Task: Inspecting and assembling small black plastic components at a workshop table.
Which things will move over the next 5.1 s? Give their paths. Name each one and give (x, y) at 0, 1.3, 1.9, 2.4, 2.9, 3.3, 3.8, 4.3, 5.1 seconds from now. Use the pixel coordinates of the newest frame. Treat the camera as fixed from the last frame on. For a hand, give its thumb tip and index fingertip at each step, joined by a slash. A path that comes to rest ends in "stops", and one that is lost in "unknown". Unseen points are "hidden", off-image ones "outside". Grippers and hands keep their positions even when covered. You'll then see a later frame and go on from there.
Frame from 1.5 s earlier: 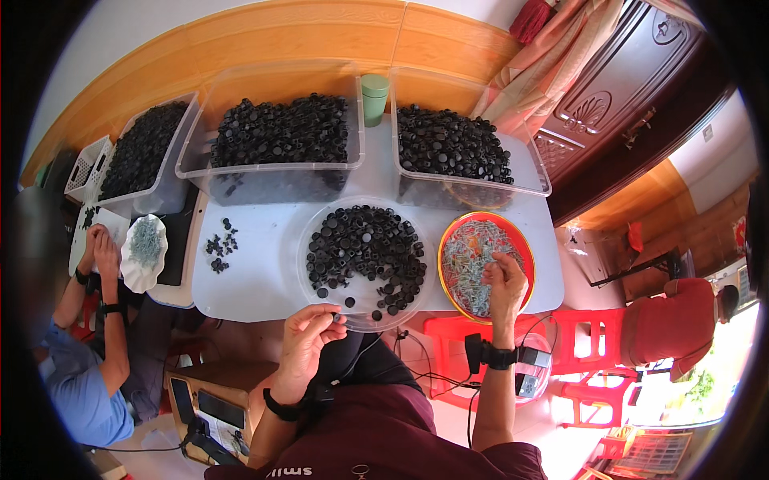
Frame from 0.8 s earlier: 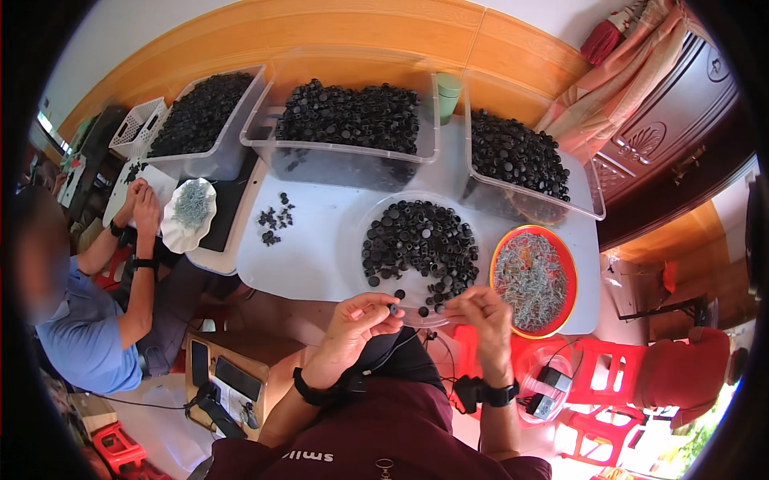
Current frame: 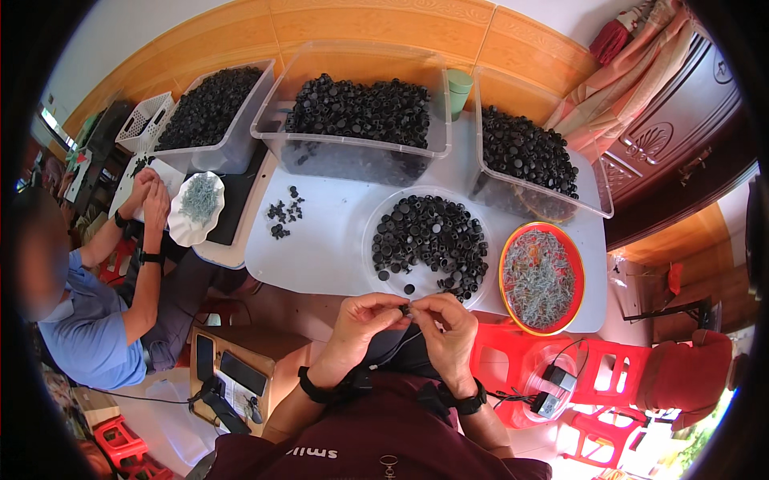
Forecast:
small black plastic button base: (405, 310) (431, 306) hidden hidden hidden hidden (434, 335) (418, 341) (426, 348)
round black plastic cap: (408, 289) (407, 289) hidden hidden hidden hidden (419, 333) (414, 338) (425, 348)
left hand: (397, 311)/(405, 300) (408, 297)/(409, 285) (418, 289)/(409, 288) (414, 274)/(412, 276) (401, 265)/(410, 275) (409, 298)/(416, 286) (408, 332)/(418, 315) (404, 340)/(413, 323) (417, 354)/(423, 334)
right hand: (415, 310)/(416, 303) (430, 317)/(439, 308) (418, 304)/(420, 295) (431, 334)/(433, 318) (428, 288)/(433, 277) (448, 327)/(452, 314) (429, 345)/(437, 331) (419, 351)/(427, 338) (429, 355)/(434, 344)

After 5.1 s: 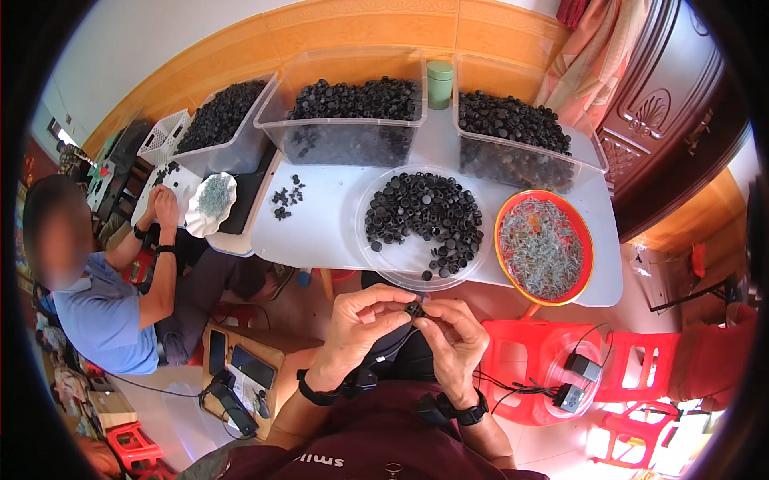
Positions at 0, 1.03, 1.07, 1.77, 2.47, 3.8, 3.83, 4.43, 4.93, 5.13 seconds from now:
left hand: (407, 318)/(411, 296) (407, 324)/(416, 304) (406, 324)/(416, 304) (405, 324)/(414, 303) (405, 325)/(412, 309) (407, 325)/(415, 315) (407, 325)/(414, 315) (405, 311)/(412, 298) (407, 311)/(417, 300) (405, 311)/(418, 299)
right hand: (421, 321)/(424, 308) (420, 324)/(429, 315) (419, 325)/(430, 316) (416, 328)/(428, 321) (416, 327)/(424, 324) (416, 329)/(420, 324) (415, 329)/(420, 323) (410, 318)/(417, 308) (412, 312)/(418, 298) (416, 309)/(421, 298)

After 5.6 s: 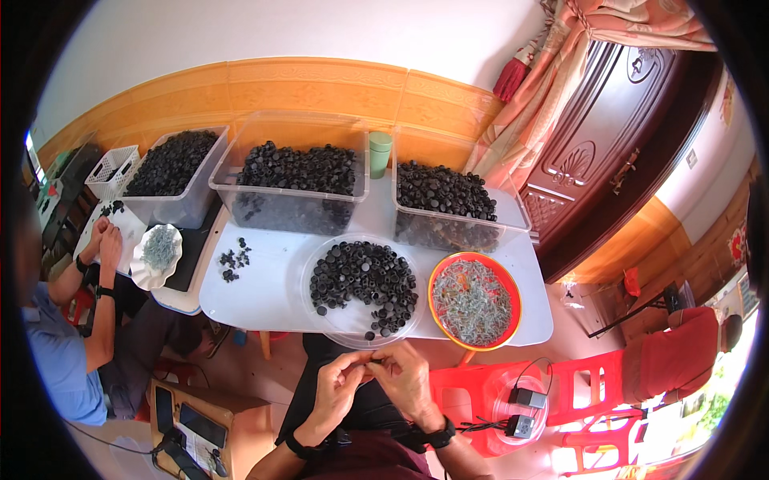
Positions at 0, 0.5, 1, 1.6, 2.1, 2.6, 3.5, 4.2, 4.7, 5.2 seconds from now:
small black plastic button base: hidden hidden hidden (354, 361) (340, 362) (334, 366) (361, 365) (360, 369) (362, 372) (369, 368)
thin metal pin: hidden hidden hidden hidden hidden hidden (395, 357) (367, 370) hidden hidden
left hand: (364, 367)/(370, 354) (340, 362)/(343, 349) (340, 364)/(344, 355) (340, 360)/(347, 352) (330, 360)/(337, 353) (323, 365)/(329, 358) (350, 367)/(357, 354) (355, 371)/(360, 360) stops
right hand: (374, 363)/(378, 355) (453, 276)/(453, 262) (380, 330)/(375, 328) (356, 368)/(355, 354) (418, 324)/(419, 317) (455, 306)/(459, 304) (403, 359)/(400, 354) (372, 371)/(375, 365) stops

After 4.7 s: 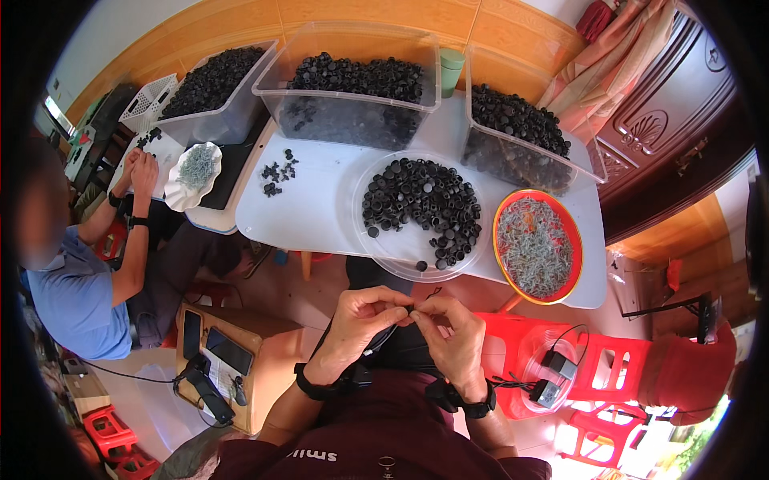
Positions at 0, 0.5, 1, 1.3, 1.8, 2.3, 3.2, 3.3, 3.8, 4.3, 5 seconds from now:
small black plastic button base: (410, 308) (417, 304) (450, 299) (443, 305) (441, 305) (415, 309) (405, 302) (404, 303) (408, 309) stops
round black plastic cap: (421, 265) (421, 265) (421, 266) (420, 263) (411, 274) (398, 290) (405, 298) (404, 299) (408, 306) stops
left hand: (404, 310)/(411, 299) (407, 305)/(413, 298) (418, 271)/(419, 259) (425, 270)/(424, 261) (411, 261)/(419, 258) (385, 285)/(396, 274) (392, 299)/(398, 285) (393, 302)/(399, 286) (396, 314)/(402, 296) (398, 313)/(404, 295) (399, 316)/(407, 300)
right hand: (417, 314)/(423, 307) (416, 310)/(424, 301) (445, 302)/(457, 291) (437, 311)/(449, 302) (435, 311)/(445, 304) (409, 318)/(418, 301) (405, 315)/(415, 302) (404, 315)/(416, 302) (405, 319)/(422, 313) stops

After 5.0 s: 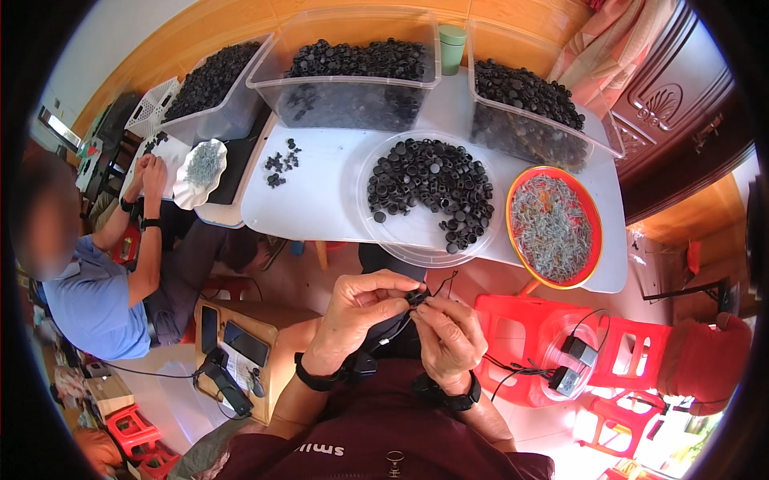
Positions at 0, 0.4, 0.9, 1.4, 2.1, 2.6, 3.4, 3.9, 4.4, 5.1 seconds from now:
small black plastic button base: (417, 299) (417, 301) (415, 298) (413, 298) (413, 297) (412, 295) (405, 286) (407, 286) (419, 290) (405, 293)
left hand: (406, 305)/(414, 288) (405, 307)/(412, 287) (405, 304)/(413, 284) (402, 301)/(411, 284) (403, 303)/(412, 286) (402, 302)/(411, 285) (396, 291)/(406, 278) (402, 287)/(413, 278) (408, 292)/(417, 282) (397, 286)/(401, 272)
right hand: (413, 309)/(423, 305) (417, 310)/(430, 304) (420, 308)/(424, 303) (415, 309)/(424, 301) (416, 307)/(425, 302) (414, 307)/(421, 299) (405, 295)/(413, 286) (408, 289)/(414, 281) (413, 298)/(423, 282) (399, 305)/(405, 281)

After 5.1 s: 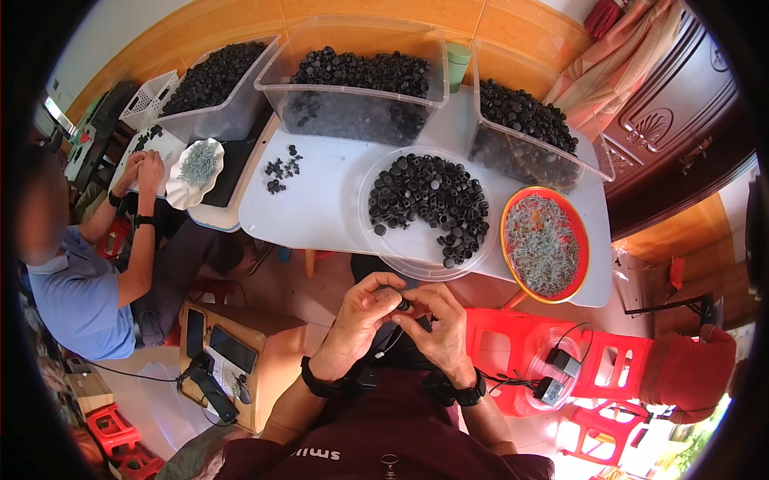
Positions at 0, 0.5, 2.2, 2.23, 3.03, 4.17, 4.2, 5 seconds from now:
small black plastic button base: hidden hidden (422, 255) (413, 265) (394, 311) (392, 311) (391, 311) (398, 313)
thin metal pin: hidden hidden hidden hidden hidden (539, 245) (538, 244) (407, 315)
left hand: (396, 297)/(400, 284) (394, 293)/(401, 286) (373, 294)/(382, 289) (375, 294)/(384, 288) (384, 305)/(391, 299) (383, 304)/(387, 302) (382, 304)/(387, 302) (387, 312)/(397, 300)
right hand: (396, 316)/(404, 293) (400, 311)/(407, 293) (428, 260)/(426, 247) (420, 272)/(421, 258) (527, 251)/(533, 243) (539, 246)/(543, 241) (539, 245)/(543, 240) (411, 321)/(411, 307)

